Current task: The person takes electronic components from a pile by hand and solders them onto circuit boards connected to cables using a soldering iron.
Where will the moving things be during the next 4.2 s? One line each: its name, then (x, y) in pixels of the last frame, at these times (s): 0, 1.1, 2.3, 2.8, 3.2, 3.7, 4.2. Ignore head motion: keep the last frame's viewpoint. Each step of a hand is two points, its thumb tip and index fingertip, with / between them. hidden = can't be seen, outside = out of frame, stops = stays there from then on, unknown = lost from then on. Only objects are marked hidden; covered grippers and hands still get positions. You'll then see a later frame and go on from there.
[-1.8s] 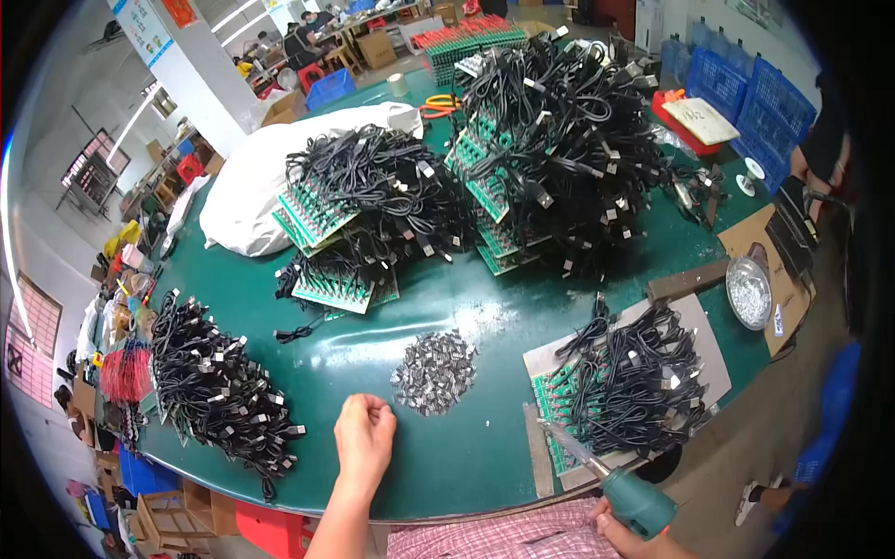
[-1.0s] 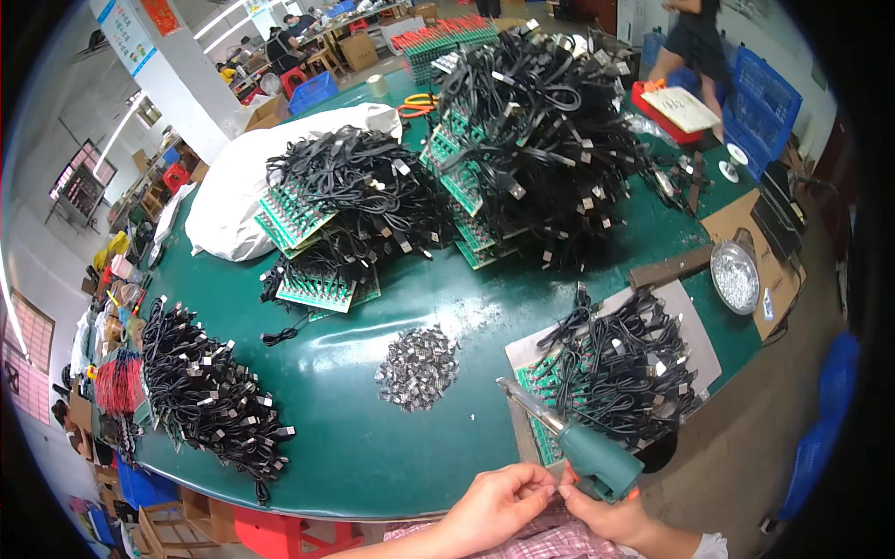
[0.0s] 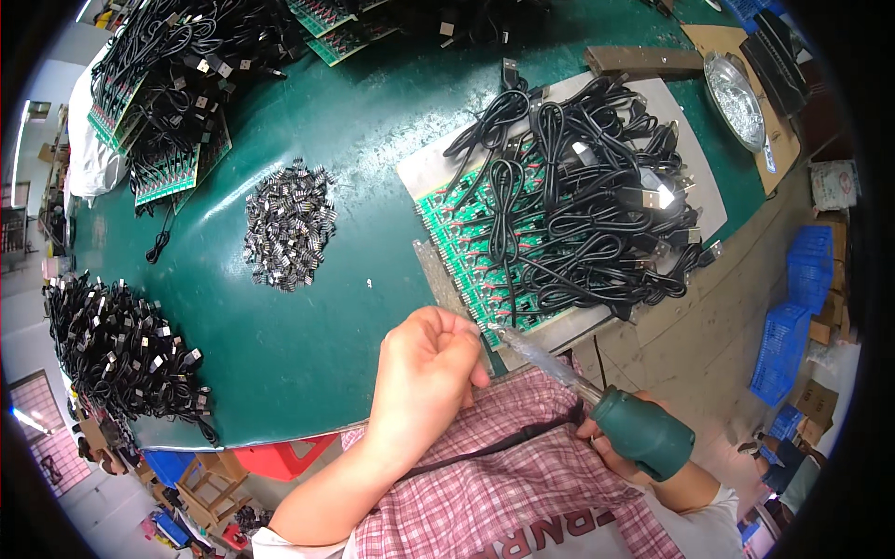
green soldering gun: (625, 421) (618, 425) (635, 410) (638, 394) (638, 397) (547, 345) (516, 373)
small metal-pinned component: hidden hidden hidden (254, 282) (253, 297) (497, 378) hidden
right hand: (596, 430)/(593, 428) (590, 436)/(588, 430) (597, 431)/(593, 427) (596, 425)/(601, 411) (590, 421)/(588, 418) (507, 407)/(522, 345) (508, 429)/(514, 364)

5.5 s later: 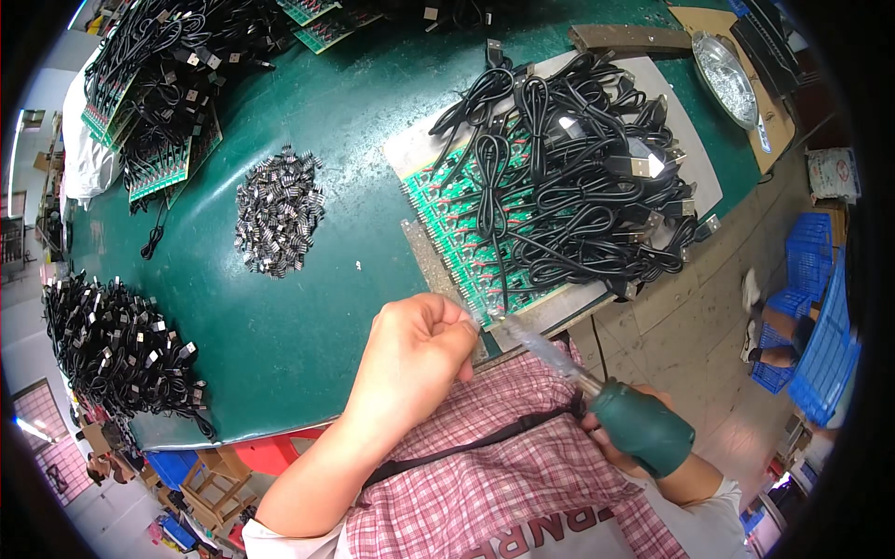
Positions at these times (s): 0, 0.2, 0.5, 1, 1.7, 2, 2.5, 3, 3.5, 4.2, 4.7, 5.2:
green soldering gun: (626, 416) (629, 417) (624, 418) (634, 418) (634, 416) (636, 418) (807, 189) (637, 409) (651, 406) (639, 115) (657, 113) (702, 113)
green circuit board with black cables: (543, 191) (543, 191) (543, 191) (543, 191) (543, 191) (543, 191) (543, 191) (543, 191) (543, 191) (520, 208) (516, 198) (527, 194)
left hand: (468, 324)/(469, 341) (471, 322)/(469, 338) (471, 323)/(469, 338) (470, 319)/(470, 337) (469, 321)/(470, 336) (471, 322)/(471, 336) (420, 320)/(435, 315) (399, 298)/(403, 280) (402, 298)/(408, 283) (459, 224)/(464, 229) (467, 218)/(478, 201) (483, 203)/(493, 182)
right hand: (593, 424)/(593, 421) (598, 423)/(595, 422) (590, 425)/(594, 416) (598, 429)/(600, 420) (595, 426)/(597, 418) (598, 428)/(601, 412) (771, 218)/(769, 210) (605, 422)/(608, 423) (604, 428)/(605, 418) (622, 238)/(591, 170) (645, 217)/(602, 151) (692, 219)/(654, 161)

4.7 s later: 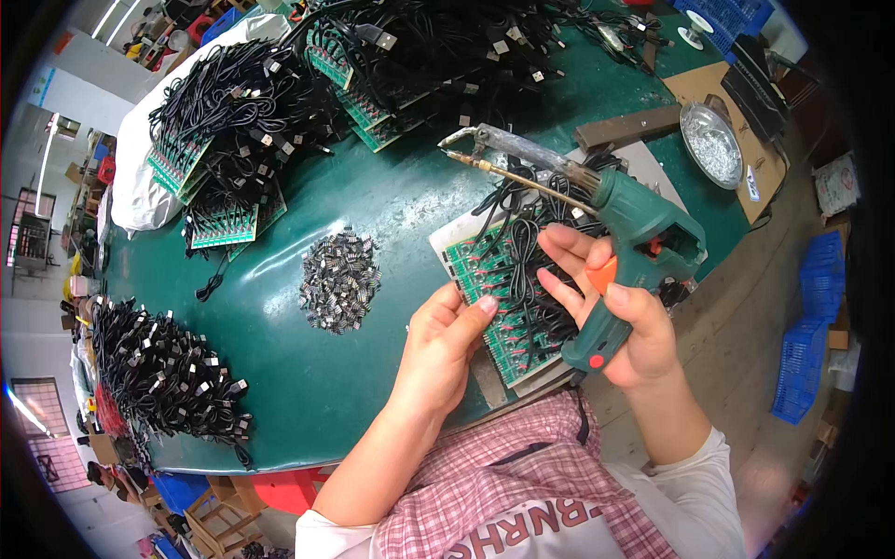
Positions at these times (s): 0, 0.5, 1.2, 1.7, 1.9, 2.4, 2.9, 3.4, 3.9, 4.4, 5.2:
green soldering gun: (629, 214) (661, 210) (626, 197) (650, 190) (743, 204) (712, 217) (706, 221) (707, 242) (685, 280) (641, 334) (589, 317)
green circuit board with black cables: (531, 275) (540, 271) (527, 274) (525, 269) (476, 231) (16, 338) (156, 356) stops
green circuit board with black cables: hidden hidden hidden hidden (581, 262) (581, 262) (581, 262) (581, 262) (556, 271) (540, 273) (548, 260)
left hand: (492, 295)/(501, 281) (504, 284)/(513, 266) (489, 270)/(498, 261) (489, 257)/(494, 239) (438, 173)/(454, 170) (18, 335)/(25, 315) (93, 346)/(89, 340) (276, 342)/(228, 271) (529, 368)/(481, 248) (507, 366)/(451, 262) (367, 331)/(370, 308)
right hand: (617, 293)/(589, 245) (650, 291)/(624, 252) (611, 266)/(591, 229) (647, 255)/(621, 223) (731, 252)/(711, 212) (698, 263)/(676, 220) (688, 269)/(668, 230) (688, 309)/(667, 269) (668, 356)/(645, 317) (599, 399)/(592, 354) (549, 375)/(551, 344)

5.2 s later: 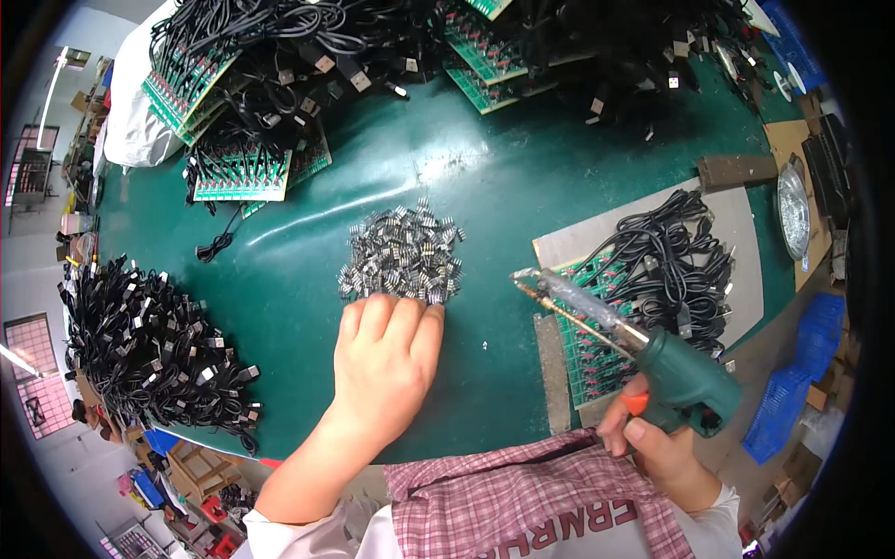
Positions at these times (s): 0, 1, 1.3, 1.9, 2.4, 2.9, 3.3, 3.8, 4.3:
green soldering gun: (675, 369) (617, 335) (592, 337) (733, 332) (602, 391) (645, 419) stops
small metal-pinned component: hidden (570, 381) (564, 385) (507, 323) (515, 308) (543, 297) (537, 291) stops
left hand: (425, 334)/(435, 310) (555, 388)/(558, 376) (551, 395)/(555, 381) (500, 324)/(501, 332) (508, 301)/(516, 311) (537, 293)/(537, 307) (526, 293)/(528, 308) stops
right hand: (631, 424)/(627, 382) (576, 393)/(583, 366) (563, 404)/(568, 365) (679, 377)/(664, 362) (585, 435)/(593, 403) (616, 429)/(607, 407) (605, 436)/(610, 414) (609, 428)/(609, 423) (611, 431)/(612, 426)

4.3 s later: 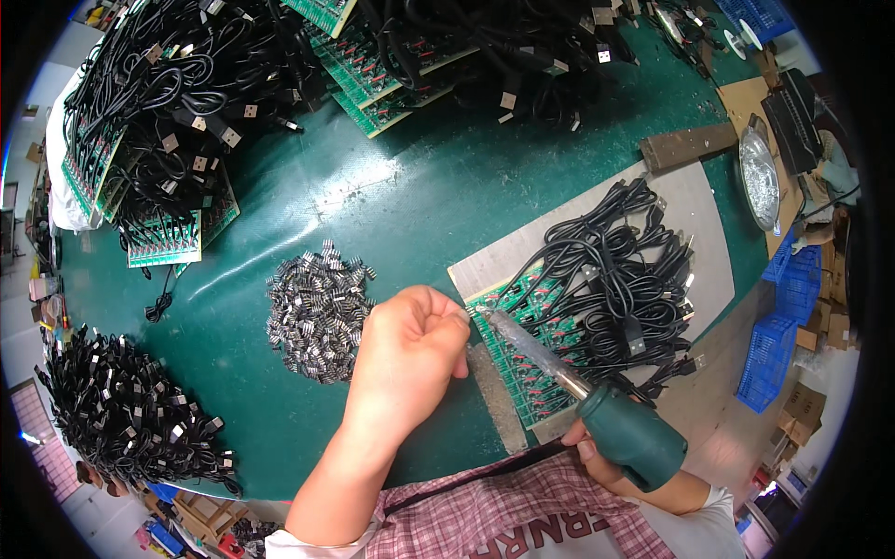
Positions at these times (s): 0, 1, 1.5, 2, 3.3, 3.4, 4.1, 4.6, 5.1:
green soldering gun: (617, 425) (624, 425) (630, 416) (634, 410) (627, 389) (617, 382) (617, 384) (626, 422) (622, 423)
small metal-pinned component: hidden hidden hidden (349, 341) (491, 385) (501, 403) (487, 373) (474, 325) (480, 323)
right hand: (578, 438)/(578, 431) (576, 459)/(568, 438) (582, 446)/(576, 432) (578, 446)/(575, 437) (570, 439)/(569, 415) (561, 440)/(559, 418) (556, 450)/(557, 425) (577, 455)/(573, 438) (577, 450)/(573, 434)

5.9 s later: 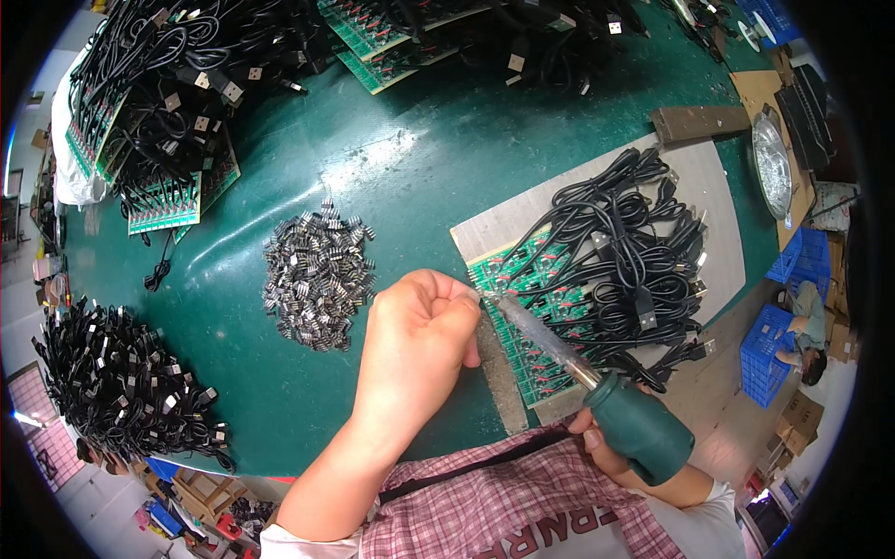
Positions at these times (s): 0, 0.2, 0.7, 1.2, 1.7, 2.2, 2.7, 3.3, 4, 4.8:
green soldering gun: (625, 415) (626, 419) (636, 412) (642, 395) (619, 381) (612, 364) (600, 375) (639, 400) (628, 417) (627, 420)
small metal-pinned component: hidden hidden hidden hidden hidden (439, 357) (549, 414) (480, 309) (488, 307) (488, 308)
right hand: (578, 441)/(579, 420) (588, 429)/(587, 423) (586, 435)/(579, 424) (589, 426)/(586, 418) (579, 413)/(578, 405) (569, 407)/(570, 398) (551, 427)/(559, 397) (579, 441)/(574, 426) (581, 445)/(572, 426) (580, 448)/(580, 421)

